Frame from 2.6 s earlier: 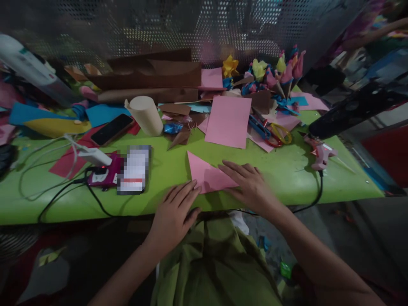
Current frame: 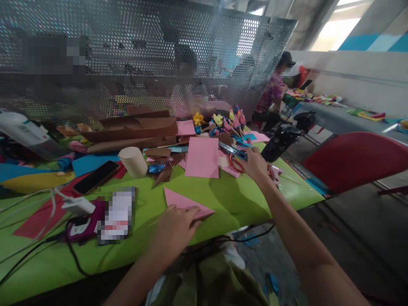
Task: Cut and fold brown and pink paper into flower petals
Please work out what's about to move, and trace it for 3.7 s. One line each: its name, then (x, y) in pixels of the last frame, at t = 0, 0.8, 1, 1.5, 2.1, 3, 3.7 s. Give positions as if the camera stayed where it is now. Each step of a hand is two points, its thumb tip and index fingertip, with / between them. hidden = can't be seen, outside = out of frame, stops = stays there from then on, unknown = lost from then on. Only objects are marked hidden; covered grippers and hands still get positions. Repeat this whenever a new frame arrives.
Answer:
blue utility knife: (237, 153) (241, 208) (243, 212) (241, 222) (244, 224) (244, 229) (232, 233)
left hand: (197, 219)/(200, 213) (190, 215)/(190, 219) (189, 215)/(189, 220) (188, 213)/(187, 220) (187, 214)/(201, 203) (207, 236)/(211, 211) (206, 231)/(210, 209)
right hand: (241, 159)/(240, 151) (245, 216)/(237, 204) (247, 214)/(239, 209) (245, 218)/(235, 217) (245, 228)/(232, 215) (245, 234)/(233, 221) (233, 240)/(222, 223)

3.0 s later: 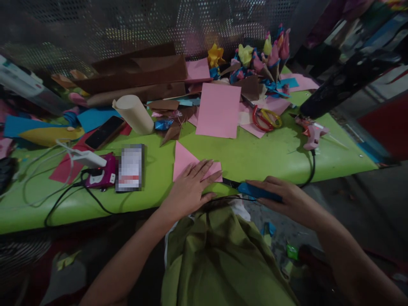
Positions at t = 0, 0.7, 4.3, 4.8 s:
creased pink paper sheet: (193, 167) (193, 168) (198, 181) (199, 177)
blue utility knife: (256, 191) (242, 194) (218, 121) (229, 117)
pink paper offcut strip: hidden hidden (217, 171) (219, 134)
left hand: (215, 194)/(221, 172) (214, 190)/(221, 170) (190, 183)/(197, 174) (188, 174)/(192, 163)
right hand: (257, 196)/(244, 183) (243, 200)/(232, 184) (232, 132)/(227, 122) (227, 129)/(228, 129)

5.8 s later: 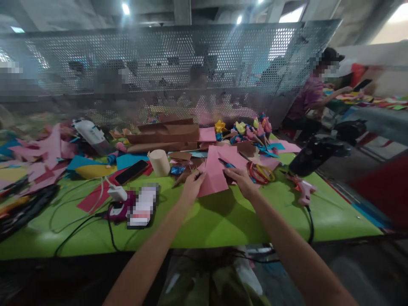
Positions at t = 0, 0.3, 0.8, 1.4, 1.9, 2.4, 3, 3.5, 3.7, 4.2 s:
creased pink paper sheet: (212, 176) (217, 174) (208, 180) (206, 209) (207, 212) (210, 212) (209, 211) stops
left hand: (208, 173)/(207, 177) (220, 193)/(209, 167) (202, 181)/(200, 177) (195, 218)/(191, 191) (204, 254)/(210, 223) (197, 214)/(195, 200) (195, 216)/(197, 210) (197, 218)/(197, 210) (196, 219)/(196, 210) (196, 216)/(195, 210)
right hand: (223, 171)/(221, 177) (220, 172)/(228, 177) (223, 176)/(221, 168) (232, 213)/(221, 213) (232, 220)/(225, 222) (223, 210)/(230, 219) (226, 214)/(216, 209) (226, 214)/(216, 208) (226, 212)/(218, 208) (227, 209)/(219, 205)

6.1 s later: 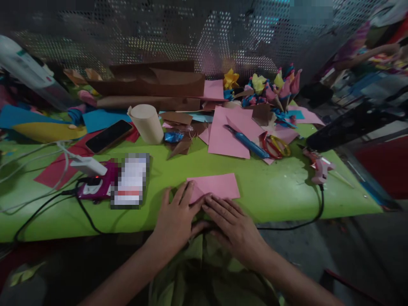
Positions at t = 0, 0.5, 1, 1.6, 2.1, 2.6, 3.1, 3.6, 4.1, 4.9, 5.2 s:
creased pink paper sheet: (214, 187) (213, 188) (208, 186) (208, 186) (206, 186) (216, 182) (223, 193) (216, 191) (214, 188) stops
left hand: (204, 219)/(207, 194) (188, 221)/(198, 199) (212, 235)/(213, 206) (212, 231)/(208, 219) (199, 199)/(192, 174) (206, 209)/(218, 189) (199, 210)/(215, 194) (201, 210)/(209, 208) (196, 196)/(193, 178) (194, 197)/(196, 192) (192, 196)/(195, 192)
right hand: (212, 227)/(201, 208) (236, 218)/(225, 201) (226, 210)/(219, 195) (151, 200)/(138, 203) (228, 191)/(222, 185) (231, 199)/(214, 186) (246, 206)/(234, 209) (246, 203)/(238, 202) (232, 184)/(232, 176) (231, 185)/(223, 186) (230, 185)/(223, 185)

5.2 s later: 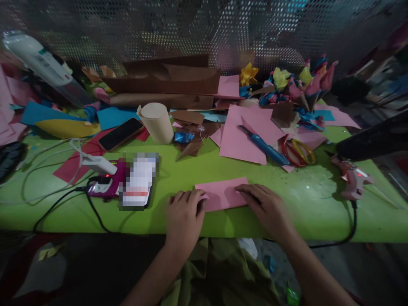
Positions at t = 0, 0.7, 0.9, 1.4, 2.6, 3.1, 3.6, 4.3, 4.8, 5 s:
creased pink paper sheet: (222, 194) (222, 194) (221, 194) (221, 193) (222, 190) (222, 191) (223, 190) (223, 186) (243, 134) (237, 137)
left hand: (201, 201)/(204, 197) (201, 201)/(203, 197) (201, 201)/(204, 197) (203, 200)/(210, 192) (221, 230)/(228, 203) (197, 231)/(206, 208) (208, 214)/(216, 194) (212, 193)/(215, 176) (233, 135)/(228, 128) (230, 127)/(226, 131)
right hand: (243, 192)/(234, 191) (243, 192)/(234, 190) (243, 192)/(234, 189) (242, 192)/(234, 188) (246, 225)/(236, 206) (244, 225)/(232, 207) (243, 224)/(231, 210) (264, 239)/(259, 229) (251, 134)/(250, 141) (247, 135)/(246, 140)

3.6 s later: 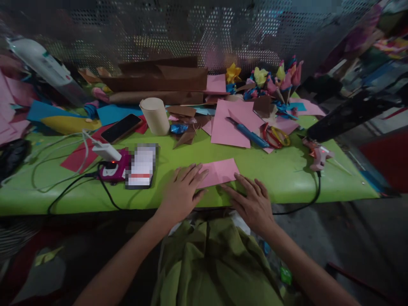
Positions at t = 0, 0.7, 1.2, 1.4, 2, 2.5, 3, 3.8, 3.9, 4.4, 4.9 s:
creased pink paper sheet: (215, 173) (216, 170) (229, 120) (225, 123) (216, 133) (218, 128) (218, 130) (220, 122) (218, 120) (221, 128) (224, 126)
left hand: (203, 189)/(209, 174) (206, 174)/(208, 160) (219, 120)/(215, 116) (216, 114)/(213, 119) (213, 134)/(215, 127) (210, 137)/(212, 132) (211, 124)/(205, 121) (212, 125)/(210, 125) (211, 125)/(209, 123) (227, 134)/(224, 135) (211, 135)/(212, 131)
right hand: (232, 198)/(222, 186) (247, 201)/(242, 194) (231, 117)/(233, 125) (229, 119)/(230, 126) (226, 127)/(226, 114) (219, 136)/(220, 115) (230, 126)/(228, 126) (252, 108)/(230, 115) (240, 118)/(226, 116) (227, 126)/(228, 125) (247, 123)/(239, 119)

